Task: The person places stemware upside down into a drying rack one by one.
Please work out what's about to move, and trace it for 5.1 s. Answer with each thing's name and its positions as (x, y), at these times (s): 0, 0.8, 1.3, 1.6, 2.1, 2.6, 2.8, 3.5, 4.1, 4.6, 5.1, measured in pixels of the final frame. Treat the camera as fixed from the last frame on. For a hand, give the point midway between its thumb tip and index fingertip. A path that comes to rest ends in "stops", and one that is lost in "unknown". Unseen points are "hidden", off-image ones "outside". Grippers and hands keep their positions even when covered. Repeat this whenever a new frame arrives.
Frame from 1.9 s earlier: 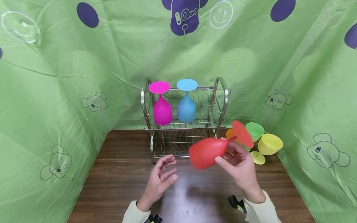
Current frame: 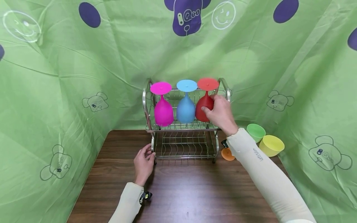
orange plastic wine glass: (228, 153) (228, 153) (228, 153) (228, 153) (228, 153) (228, 153) (228, 153) (237, 141) (234, 142) (235, 141) (234, 147)
right hand: (207, 102) (207, 102) (215, 101) (232, 108) (249, 129) (244, 141) (241, 141) (239, 140) (238, 142) (240, 142) (237, 148)

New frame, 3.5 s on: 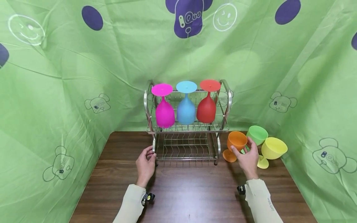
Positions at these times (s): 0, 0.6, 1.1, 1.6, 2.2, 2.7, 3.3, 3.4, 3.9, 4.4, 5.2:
orange plastic wine glass: (236, 143) (233, 144) (233, 143) hidden (214, 161) (203, 182) (200, 184) (200, 183) (198, 171) (196, 167) (199, 173)
left hand: (152, 151) (152, 152) (152, 151) (154, 155) (178, 168) (189, 178) (189, 181) (188, 180) (182, 173) (177, 174) (180, 177)
right hand: (241, 142) (240, 144) (242, 144) (239, 150) (213, 164) (194, 180) (190, 185) (190, 185) (201, 174) stops

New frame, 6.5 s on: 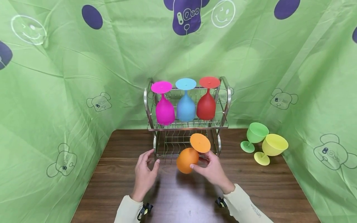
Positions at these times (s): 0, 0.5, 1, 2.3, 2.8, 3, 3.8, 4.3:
orange plastic wine glass: (190, 158) (182, 152) (178, 146) (172, 145) stops
left hand: (155, 156) (153, 150) stops
right hand: (192, 158) (185, 153) (180, 147) (172, 146) (171, 145) (171, 145) (194, 145) (239, 144)

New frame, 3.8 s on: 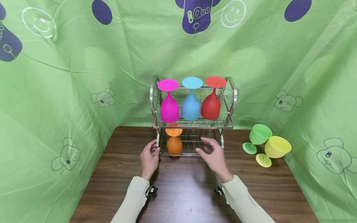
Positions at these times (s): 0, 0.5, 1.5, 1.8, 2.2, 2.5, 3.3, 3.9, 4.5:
yellow plastic wine glass: (275, 149) (275, 149) (275, 149) (276, 148) (274, 148) (276, 149) (284, 151) (268, 147) (239, 152)
left hand: (156, 145) (156, 145) (156, 145) (156, 145) (156, 146) (156, 146) (156, 146) (156, 146) (162, 151)
right hand: (198, 144) (243, 145) (287, 151) (282, 151) (279, 150) (281, 151) (290, 153) (273, 150) (242, 154)

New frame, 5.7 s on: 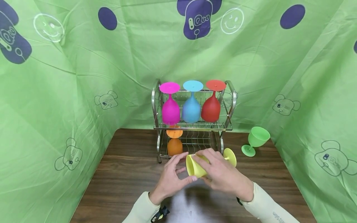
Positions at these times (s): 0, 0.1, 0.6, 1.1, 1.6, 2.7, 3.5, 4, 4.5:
yellow plastic wine glass: (201, 165) (202, 165) (202, 165) (199, 158) (198, 156) (200, 160) (200, 151) (197, 144) (196, 144)
left hand: (192, 165) (192, 166) (192, 166) (186, 162) (183, 163) (175, 161) (155, 148) stops
right hand: (196, 169) (196, 169) (196, 169) (206, 163) (209, 158) (204, 162) (202, 153) (200, 145) (197, 145)

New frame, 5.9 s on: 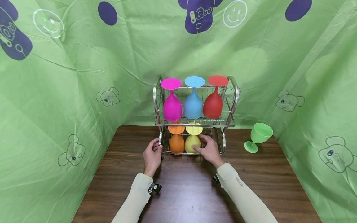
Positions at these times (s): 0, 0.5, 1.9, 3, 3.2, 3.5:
right hand: (195, 141) (210, 139) (268, 137) (265, 134) stops

